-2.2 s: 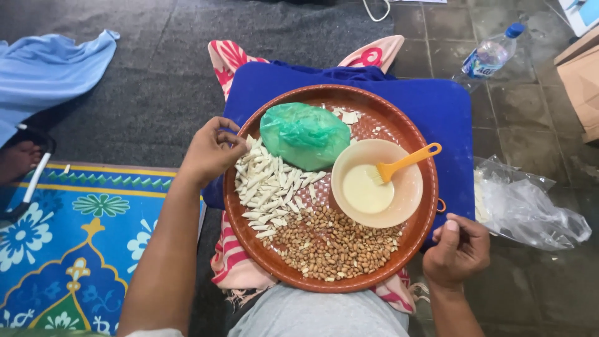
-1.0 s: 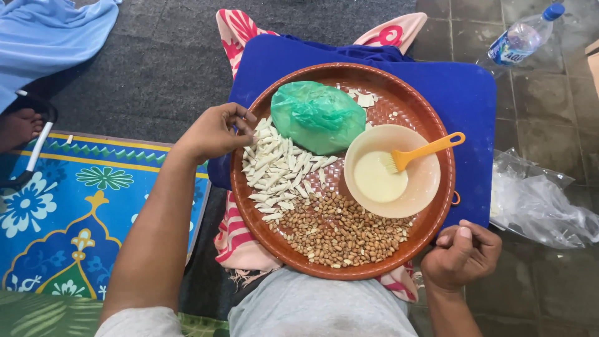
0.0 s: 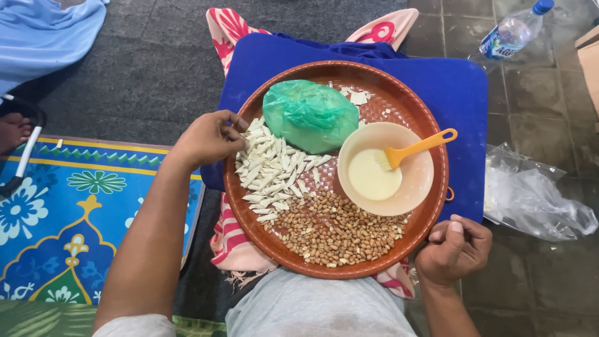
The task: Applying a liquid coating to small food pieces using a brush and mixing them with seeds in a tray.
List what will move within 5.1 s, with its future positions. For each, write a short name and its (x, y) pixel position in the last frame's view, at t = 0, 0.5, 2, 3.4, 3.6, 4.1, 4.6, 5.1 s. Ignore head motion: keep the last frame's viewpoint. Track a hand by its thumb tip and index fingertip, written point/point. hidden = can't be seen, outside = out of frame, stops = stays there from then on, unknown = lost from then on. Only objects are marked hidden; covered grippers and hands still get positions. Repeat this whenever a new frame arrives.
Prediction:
left hand: (242, 148)/(243, 132) (246, 150)/(244, 135) (317, 259)/(331, 239) (338, 246)/(332, 238) (335, 246)/(330, 240) (327, 262)/(336, 255) (343, 254)/(339, 250) (336, 249)/(337, 239)
right hand: (459, 227)/(459, 224) (456, 224)/(458, 220) (355, 251)/(351, 238) (351, 251)/(349, 244) (347, 253)/(347, 249) (350, 257)/(350, 254) (355, 253)/(349, 239) (355, 255)/(350, 242)

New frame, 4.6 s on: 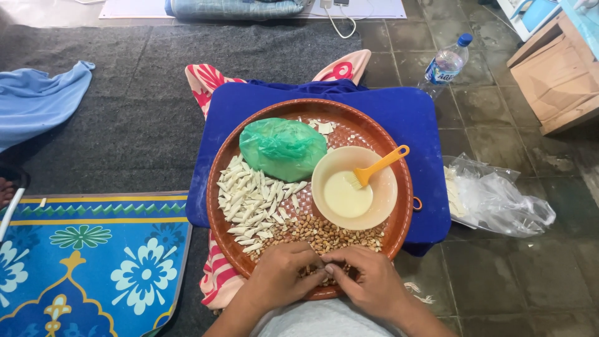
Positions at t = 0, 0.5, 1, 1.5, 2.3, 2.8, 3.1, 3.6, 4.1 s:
green plastic bag: (283, 149) (283, 149) (283, 149) (283, 149) (292, 157) (288, 153) (288, 152) (285, 148) (283, 142)
left hand: (322, 274)/(317, 270) (316, 270)/(316, 261) (322, 264)/(319, 268) (297, 265)/(297, 252) (293, 163)/(289, 120) (280, 139)/(255, 155) (274, 141)/(268, 145) (269, 135)/(266, 122) (266, 98)/(264, 92)
right hand: (333, 272)/(326, 258) (333, 273)/(326, 260) (333, 270)/(332, 262) (382, 251)/(383, 245) (338, 284)/(339, 280) (337, 279)/(337, 275) (336, 279)/(336, 273) stops

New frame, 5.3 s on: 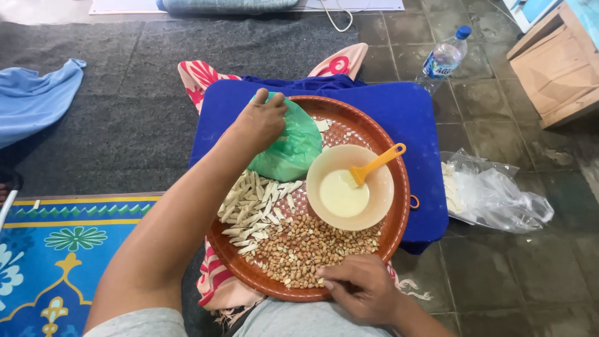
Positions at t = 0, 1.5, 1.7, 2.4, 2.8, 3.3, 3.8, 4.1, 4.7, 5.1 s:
small white dough square: hidden hidden hidden hidden (284, 119) (283, 104) (325, 239) (325, 249) (325, 254) (320, 263)
left hand: (271, 127)/(269, 125) (283, 140)/(286, 136) (281, 139)/(290, 135) (286, 134)/(282, 137) (272, 122)/(274, 115) (273, 107)/(270, 95) (311, 246)/(312, 228) (316, 253)/(321, 236) (327, 261)/(341, 239) (310, 247)/(329, 261)
right hand: (328, 284)/(321, 275) (321, 295)/(310, 288) (326, 292)/(314, 286) (327, 295)/(314, 290) (326, 291)/(314, 286) (325, 291)/(310, 283) (327, 255)/(331, 230) (329, 256)/(334, 245) (327, 262)/(329, 254) (327, 267)/(332, 239)

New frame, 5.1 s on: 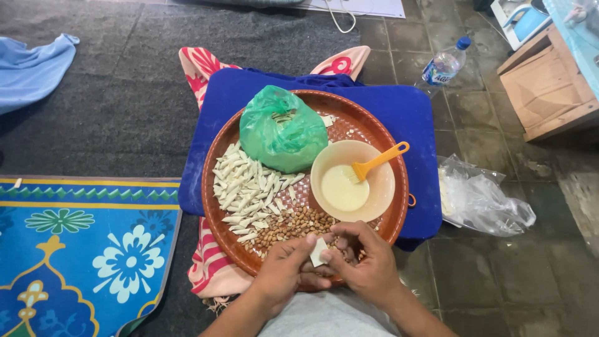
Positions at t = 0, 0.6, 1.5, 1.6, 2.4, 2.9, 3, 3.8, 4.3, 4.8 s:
small white dough square: (319, 253) (282, 230) (294, 233) (294, 232) (319, 211) (320, 212) (321, 212) (326, 219) (328, 223) (329, 229)
left hand: (310, 237)/(327, 251) (293, 230)/(298, 218) (295, 238)/(298, 222) (294, 238)/(294, 226) (310, 223)/(309, 212) (313, 224)/(312, 213) (315, 225)/(313, 214) (318, 231)/(320, 227) (321, 237)/(321, 230) (327, 240)/(326, 233)
right hand: (327, 256)/(333, 230) (329, 260)/(323, 243) (329, 258)/(330, 248) (331, 259)/(332, 248) (328, 225)/(327, 216) (328, 222)/(326, 217) (329, 223)/(327, 219) (332, 224)/(331, 223) (333, 229)/(340, 209) (332, 238)/(331, 225)

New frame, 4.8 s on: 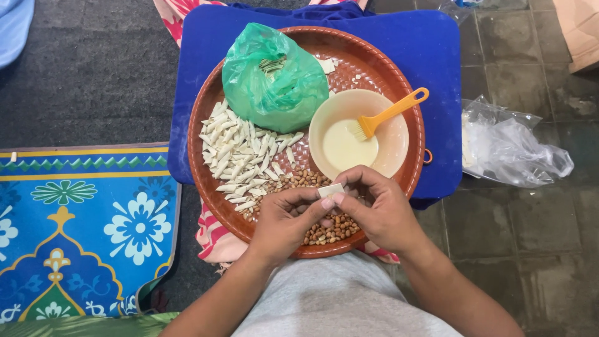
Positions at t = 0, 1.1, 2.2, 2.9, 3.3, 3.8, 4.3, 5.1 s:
orange pastry brush: (387, 114) (387, 114) (380, 127) (430, 125) (427, 125) (428, 126) (424, 125) (421, 130)
small white dough square: (330, 191) (329, 187) (325, 134) (330, 133) (329, 133) (332, 133) stops
left hand: (328, 203)/(327, 195) (323, 190)/(314, 171) (321, 137)/(308, 128) (323, 134)/(313, 125) (323, 134)/(314, 121) (325, 133)/(315, 121) (324, 134)/(314, 121) (327, 137)/(319, 121)
right hand: (332, 202)/(332, 187) (336, 194)/(337, 185) (387, 124)/(385, 124) (460, 118)/(443, 116) (457, 118)/(443, 117) (461, 121)/(446, 118) (453, 117)/(439, 115) (450, 124)/(437, 120)

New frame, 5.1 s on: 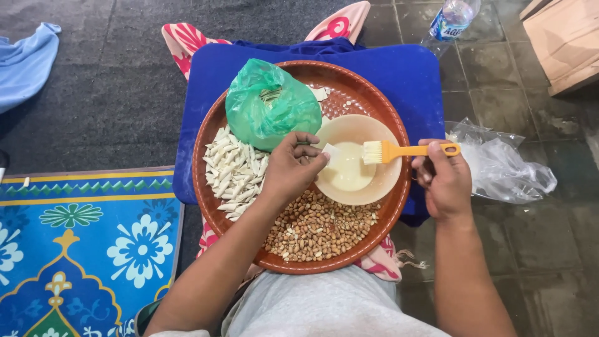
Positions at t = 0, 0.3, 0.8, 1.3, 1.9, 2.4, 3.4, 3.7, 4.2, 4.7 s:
orange pastry brush: (410, 151) (413, 156) (409, 155) (421, 156) (415, 168) (422, 166) (430, 166) (423, 157) (413, 162) (424, 149)
small white dough square: (331, 154) (331, 154) (332, 156) (333, 155) (342, 155) (345, 156) (350, 157) (353, 162) (354, 162) (358, 167)
left hand: (324, 158)/(317, 144) (324, 158)/(317, 142) (325, 161)/(318, 146) (326, 159)/(318, 145) (336, 158)/(327, 148) (339, 160)/(332, 147) (341, 163)/(341, 151) (346, 165)/(346, 154) (348, 166)/(350, 154) (349, 169)/(348, 148)
right hand: (436, 145)/(424, 142) (439, 150)/(427, 146) (436, 149)/(422, 149) (453, 152)/(437, 149) (441, 170)/(427, 162) (448, 171)/(433, 161) (461, 167)/(445, 158) (455, 156)/(435, 149) (443, 157)/(424, 153) (457, 144)/(438, 140)

